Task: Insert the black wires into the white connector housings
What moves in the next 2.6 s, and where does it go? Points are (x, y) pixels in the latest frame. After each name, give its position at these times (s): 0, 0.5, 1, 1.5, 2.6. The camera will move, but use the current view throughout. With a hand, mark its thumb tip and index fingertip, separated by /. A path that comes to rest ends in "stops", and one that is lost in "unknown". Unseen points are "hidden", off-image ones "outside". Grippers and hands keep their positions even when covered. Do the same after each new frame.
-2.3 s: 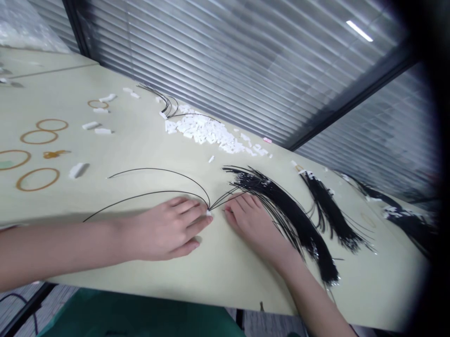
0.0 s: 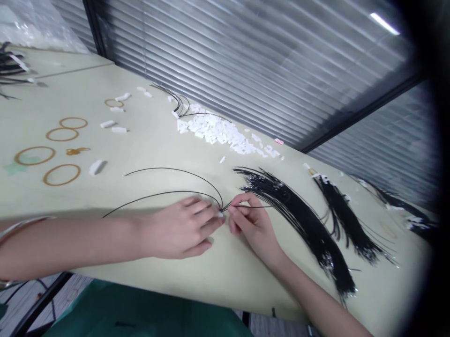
thin black wire: (255, 207) (251, 204) (250, 205) (250, 204) (244, 199)
right hand: (231, 207)/(232, 207) (232, 208)/(226, 209) (229, 208)/(229, 219) (226, 209)/(226, 218) (223, 208)/(231, 214)

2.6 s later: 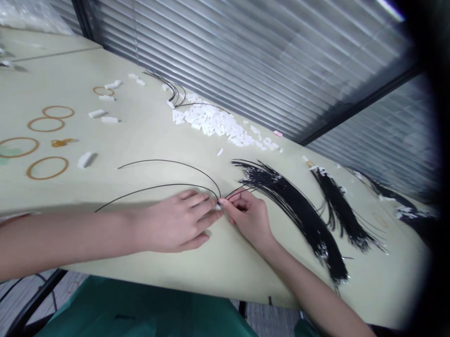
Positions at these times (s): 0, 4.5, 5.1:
white connector housing with black wires: (218, 207) (228, 201) (218, 198)
left hand: (209, 237)/(222, 214) (241, 225)/(245, 228) (222, 206)/(222, 203)
right hand: (221, 201)/(229, 206) (224, 202)/(223, 205) (230, 194)/(222, 197)

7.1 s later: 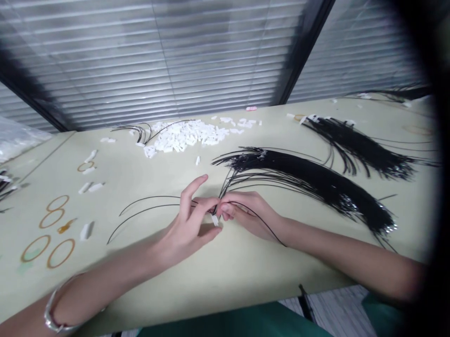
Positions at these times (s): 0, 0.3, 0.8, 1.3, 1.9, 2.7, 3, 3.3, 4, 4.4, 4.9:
thin black wire: (259, 216) (261, 210) (264, 212) (263, 214) (262, 215) (262, 222) (262, 223) (262, 225) (262, 231) (262, 232) (261, 250)
left hand: (215, 225)/(221, 204) (217, 224)/(220, 213) (218, 222)/(216, 222) (219, 225)/(212, 211) (221, 225)/(214, 209) (218, 223)/(211, 207) (218, 223)/(212, 207) (218, 224)/(212, 209) (218, 224)/(215, 211) (218, 226)/(214, 216) (216, 228)/(216, 219)
right hand: (224, 206)/(223, 216) (230, 206)/(226, 216) (233, 209)/(226, 218) (232, 212)/(226, 222) (232, 214)/(226, 224) (226, 214)/(224, 219) (227, 217)/(224, 221) (227, 217)/(223, 222) (229, 217)/(225, 224) (227, 221)/(221, 226) (229, 227)/(220, 232)

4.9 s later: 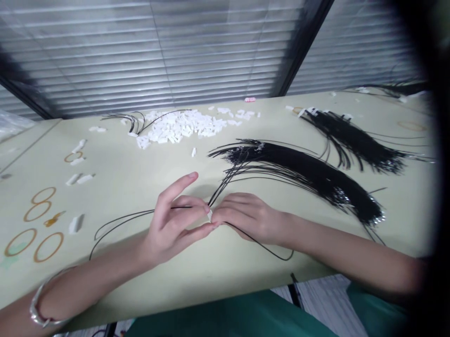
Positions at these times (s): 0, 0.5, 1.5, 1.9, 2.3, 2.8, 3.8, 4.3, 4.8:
white connector housing with black wires: (210, 214) (207, 206) (206, 204) (208, 207) (208, 209) (209, 209) (209, 211) (210, 211) (211, 207)
thin black wire: (256, 242) (255, 211) (251, 222) (250, 228) (250, 234) (251, 234) (254, 237) (256, 240) (259, 248)
left hand: (211, 220)/(211, 211) (208, 213)/(205, 195) (208, 207)/(210, 193) (208, 208)/(214, 196) (207, 210)/(214, 197) (208, 209)/(215, 197) (208, 212)/(216, 198) (213, 215)/(220, 193) (213, 217)/(225, 197)
right hand: (224, 220)/(215, 224) (229, 182)/(228, 184) (222, 204)/(218, 210) (219, 210)/(220, 214) (220, 211)/(221, 218) (221, 211)/(220, 217) (224, 213)/(220, 216) (218, 216)/(220, 220) (213, 223)/(217, 223)

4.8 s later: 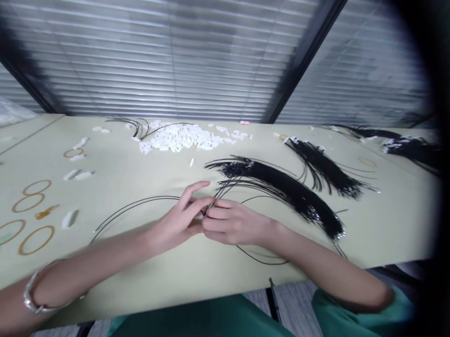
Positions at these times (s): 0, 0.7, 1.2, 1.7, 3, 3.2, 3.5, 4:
white connector housing with black wires: (205, 213) (204, 217) (205, 221) (206, 222) (205, 222) (205, 222) (204, 221) (202, 220)
thin black wire: (255, 197) (254, 200) (253, 204) (254, 205) (250, 203) (251, 204) (251, 204) (248, 208)
left hand: (206, 222)/(219, 204) (203, 227)/(214, 203) (204, 228)/(216, 206) (203, 228)/(214, 207) (205, 228)/(215, 203) (206, 228)/(216, 203) (205, 228)/(215, 205) (204, 228)/(211, 209)
right hand: (206, 226)/(210, 228) (213, 220)/(206, 224) (213, 222)/(211, 227) (218, 221)/(214, 226) (219, 224)/(217, 226) (219, 224)/(218, 229) (217, 223)/(213, 227) (211, 222)/(210, 226)

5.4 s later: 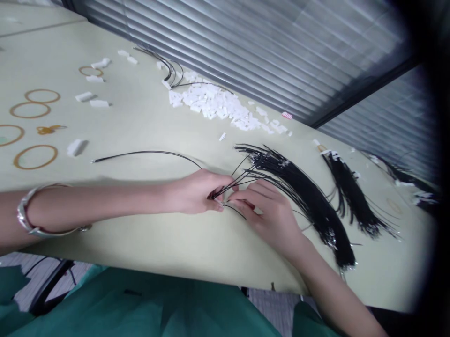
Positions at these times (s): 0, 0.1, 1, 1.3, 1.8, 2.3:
thin black wire: (246, 220) (246, 220) (252, 230) stops

